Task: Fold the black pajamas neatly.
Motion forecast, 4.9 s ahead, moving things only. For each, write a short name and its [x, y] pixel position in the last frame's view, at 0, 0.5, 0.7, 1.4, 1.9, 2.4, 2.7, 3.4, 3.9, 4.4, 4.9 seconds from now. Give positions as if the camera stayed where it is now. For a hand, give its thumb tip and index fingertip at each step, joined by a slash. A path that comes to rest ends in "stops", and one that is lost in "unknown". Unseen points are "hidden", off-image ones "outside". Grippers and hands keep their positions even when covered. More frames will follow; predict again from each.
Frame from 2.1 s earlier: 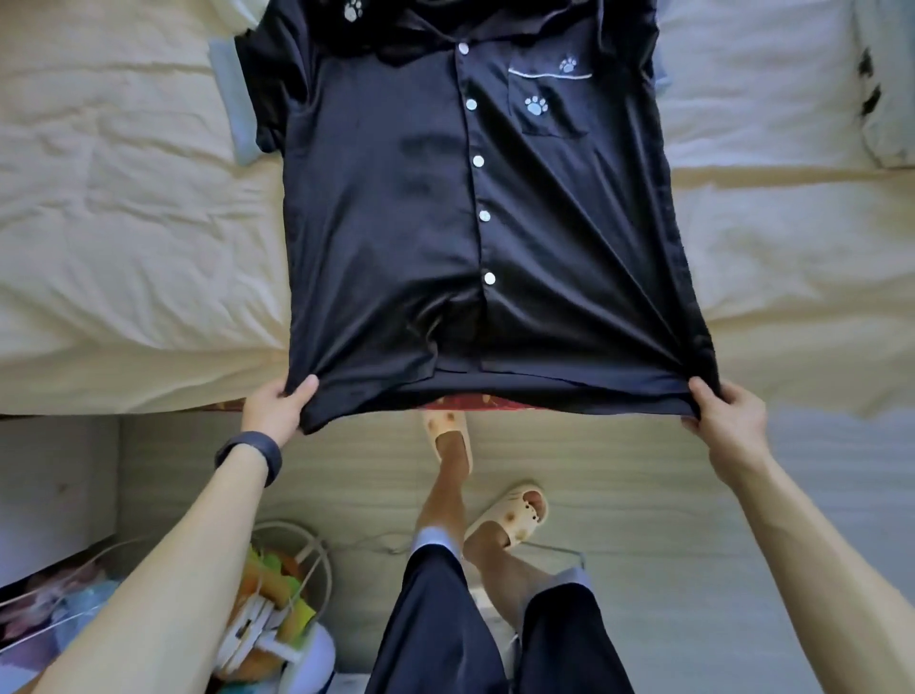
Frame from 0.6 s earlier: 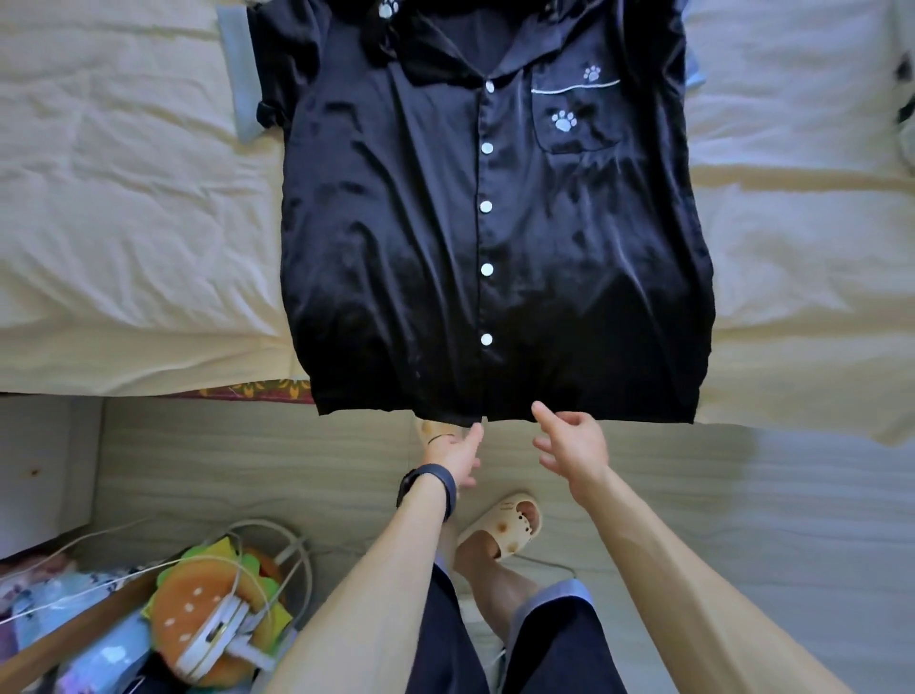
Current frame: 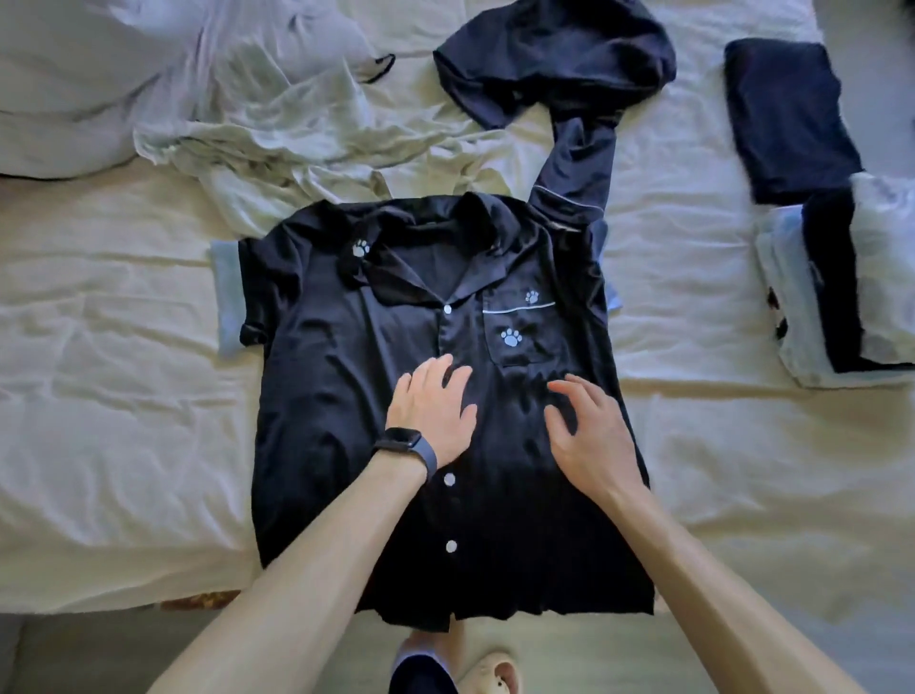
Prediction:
black satin pajama shirt with paw prints: [443, 408] [453, 374] [473, 360] [560, 348] [554, 346] [570, 336] [562, 336] [474, 371] [495, 355] [486, 363] [479, 373]
left hand: [471, 401]/[465, 362] [489, 349]/[489, 314] [489, 344]/[491, 311] [682, 236]/[672, 235] [674, 237]/[652, 231] [687, 204]/[688, 201] [626, 211]/[652, 198] [514, 258]/[489, 267] [561, 208]/[555, 219] [547, 265]/[518, 264] [517, 292]/[496, 288]
right hand: [548, 412]/[548, 388] [595, 274]/[602, 292] [683, 265]/[684, 267] [677, 289]/[682, 294] [687, 281]/[688, 313] [703, 303]/[714, 301] [685, 298]/[693, 282] [573, 331]/[569, 348] [618, 322]/[612, 331] [585, 340]/[582, 366] [578, 361]/[579, 371]

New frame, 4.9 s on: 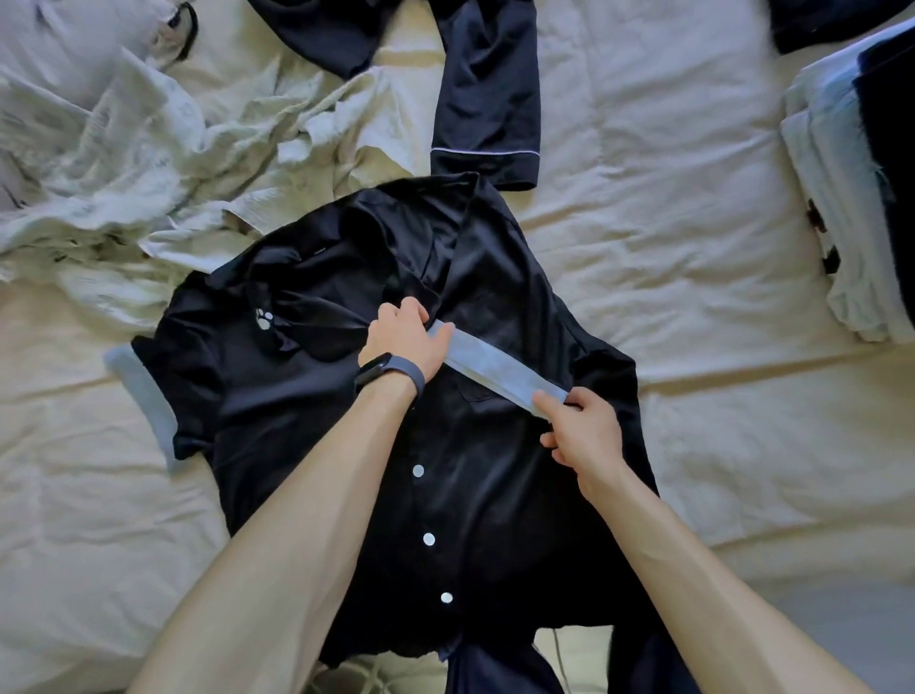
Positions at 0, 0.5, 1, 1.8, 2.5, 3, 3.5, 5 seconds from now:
black satin pajama shirt with paw prints: [429, 429] [432, 423] [423, 425] [438, 420] [404, 420] [337, 439] [231, 473] [310, 454]
left hand: [445, 320]/[422, 317] [439, 331]/[413, 331] [416, 353]/[408, 325] [496, 199]/[480, 194] [508, 382]/[476, 324] [192, 444]/[159, 454] [136, 445]/[144, 466] [208, 482]/[214, 459]
right hand: [540, 393]/[545, 402] [546, 374]/[559, 384] [539, 401]/[547, 401] [581, 340]/[585, 351] [509, 322]/[506, 274] [208, 389]/[189, 346] [89, 368]/[85, 366] [204, 322]/[208, 311]

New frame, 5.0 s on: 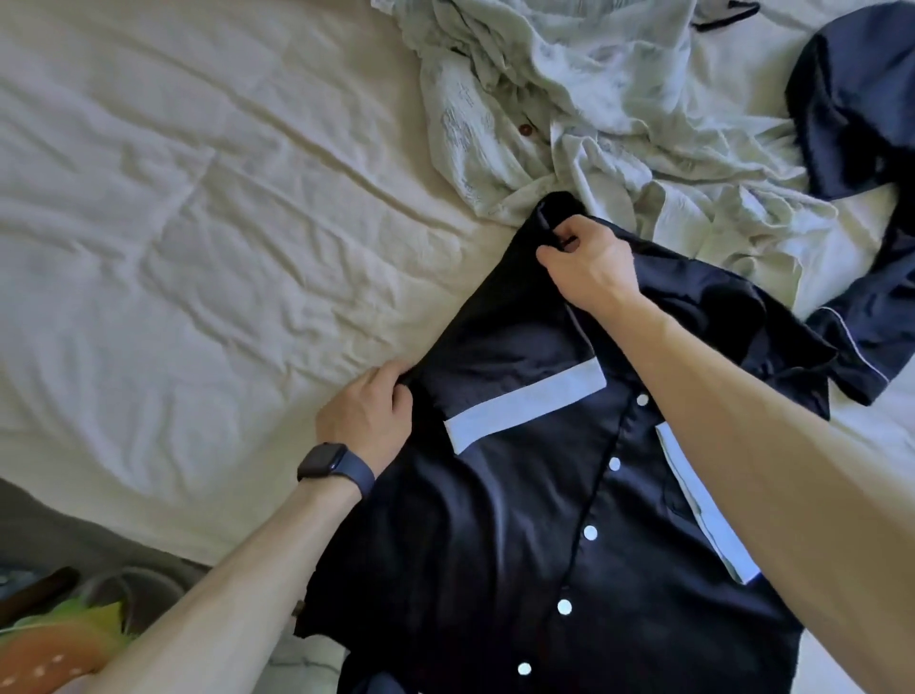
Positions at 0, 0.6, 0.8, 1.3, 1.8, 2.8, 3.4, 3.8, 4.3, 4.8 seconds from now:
black satin pajama shirt with paw prints: [579, 465] [592, 475] [592, 475] [595, 500] [601, 592] outside [626, 609] [605, 496] [613, 491] [618, 472]
left hand: [395, 380]/[405, 358] [467, 396]/[478, 347] [456, 431]/[458, 378] [358, 603]/[318, 570] outside outside [402, 452]/[405, 440] [518, 288]/[480, 266] [499, 282]/[475, 291] [491, 268]/[454, 240]
right hand: [545, 248]/[551, 241] [511, 423]/[538, 372] [533, 492]/[576, 443] outside outside outside [872, 678]/[867, 653] [830, 468]/[825, 471] [824, 447]/[817, 453] [851, 426]/[866, 430]

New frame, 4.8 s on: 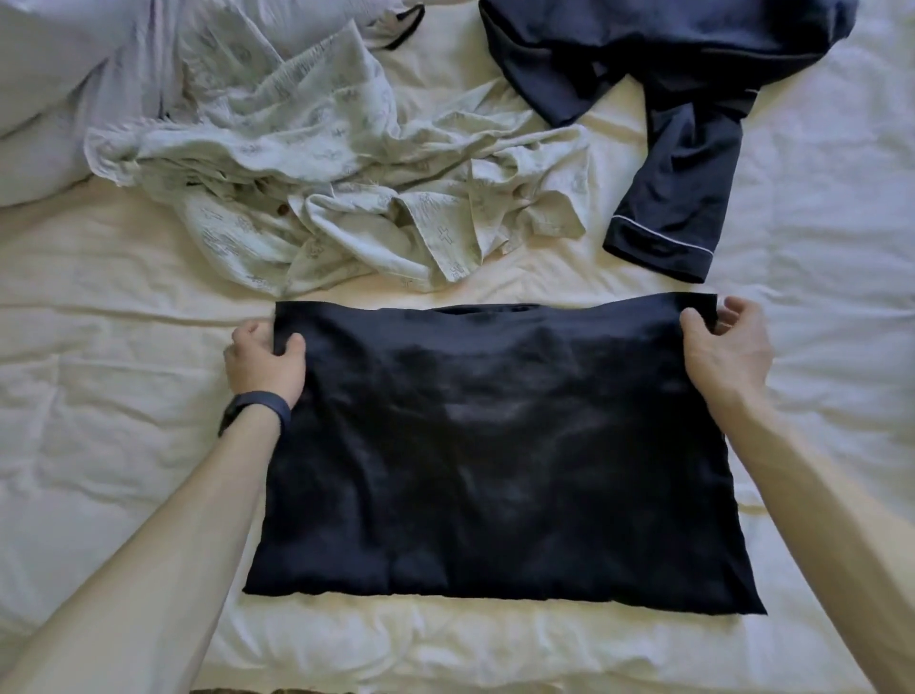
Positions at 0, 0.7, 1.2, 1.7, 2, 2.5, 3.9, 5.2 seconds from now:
black satin pajama shirt with paw prints: [497, 455] [489, 451] [489, 451] [489, 451] [489, 451] [490, 447] [474, 477] [552, 467]
left hand: [298, 337]/[263, 328] [439, 374]/[435, 324] [428, 435]/[416, 386] [363, 506]/[344, 457] [347, 539]/[291, 533] [293, 585]/[303, 595] [610, 585]/[602, 515] [659, 533]/[674, 543]
right hand: [689, 312]/[719, 304] [543, 370]/[563, 317] [529, 411]/[548, 355] [560, 500]/[577, 441] [578, 550]/[612, 515] [698, 579]/[697, 584] [736, 574]/[754, 519] [709, 398]/[720, 427]

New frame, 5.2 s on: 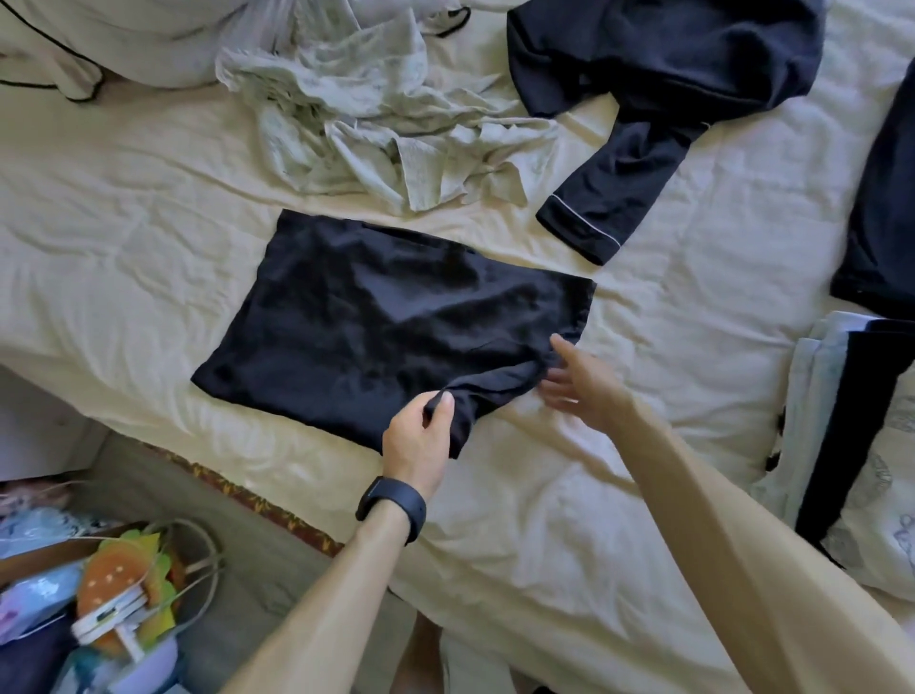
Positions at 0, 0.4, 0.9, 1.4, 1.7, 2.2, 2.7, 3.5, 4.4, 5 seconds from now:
black satin pajama shirt with paw prints: [393, 326] [385, 327] [382, 326] [345, 324] [307, 318] [315, 329] [322, 316] stops
left hand: [444, 394]/[456, 408] [433, 397]/[436, 420] [452, 438]/[458, 437] [378, 413]/[390, 399] [236, 355]/[245, 350] [199, 378]/[210, 376] [223, 310]/[219, 295] [295, 229]/[286, 209] [358, 287]/[363, 245] [353, 306]/[350, 264]
right hand: [548, 339]/[551, 365] [546, 323]/[550, 325] [554, 327]/[563, 323] [507, 264]/[518, 256] [358, 218]/[366, 212] [286, 237]/[299, 232] [281, 265]/[291, 259] [322, 374]/[370, 356] [350, 336]/[380, 340] [358, 264]/[371, 235]

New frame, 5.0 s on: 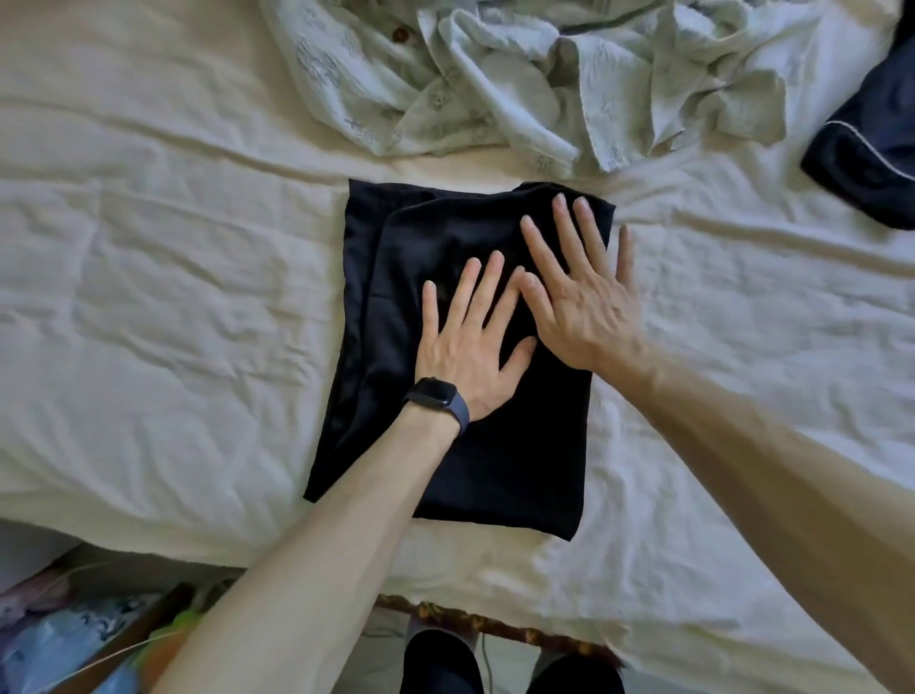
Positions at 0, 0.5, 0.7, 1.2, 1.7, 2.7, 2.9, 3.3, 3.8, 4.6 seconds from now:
black satin pajama shirt with paw prints: [465, 358] [465, 358] [467, 347] [466, 366] [452, 572] [442, 596] [443, 566] [449, 494] [443, 492] [441, 481]
left hand: [525, 338]/[507, 272] [412, 358]/[382, 295] [355, 450]/[316, 449] [346, 498]/[340, 488] outside/[293, 669] [309, 678]/[313, 664] [298, 556]/[319, 550] [319, 418]/[321, 426] [331, 419]/[315, 408] [366, 469]/[354, 417]
right hand: [529, 272]/[535, 219] [537, 440]/[575, 396] [544, 488]/[559, 499] [556, 519]/[557, 523] outside outside [594, 597]/[591, 606] [573, 430]/[573, 442] [563, 421]/[582, 421] [496, 475]/[531, 427]

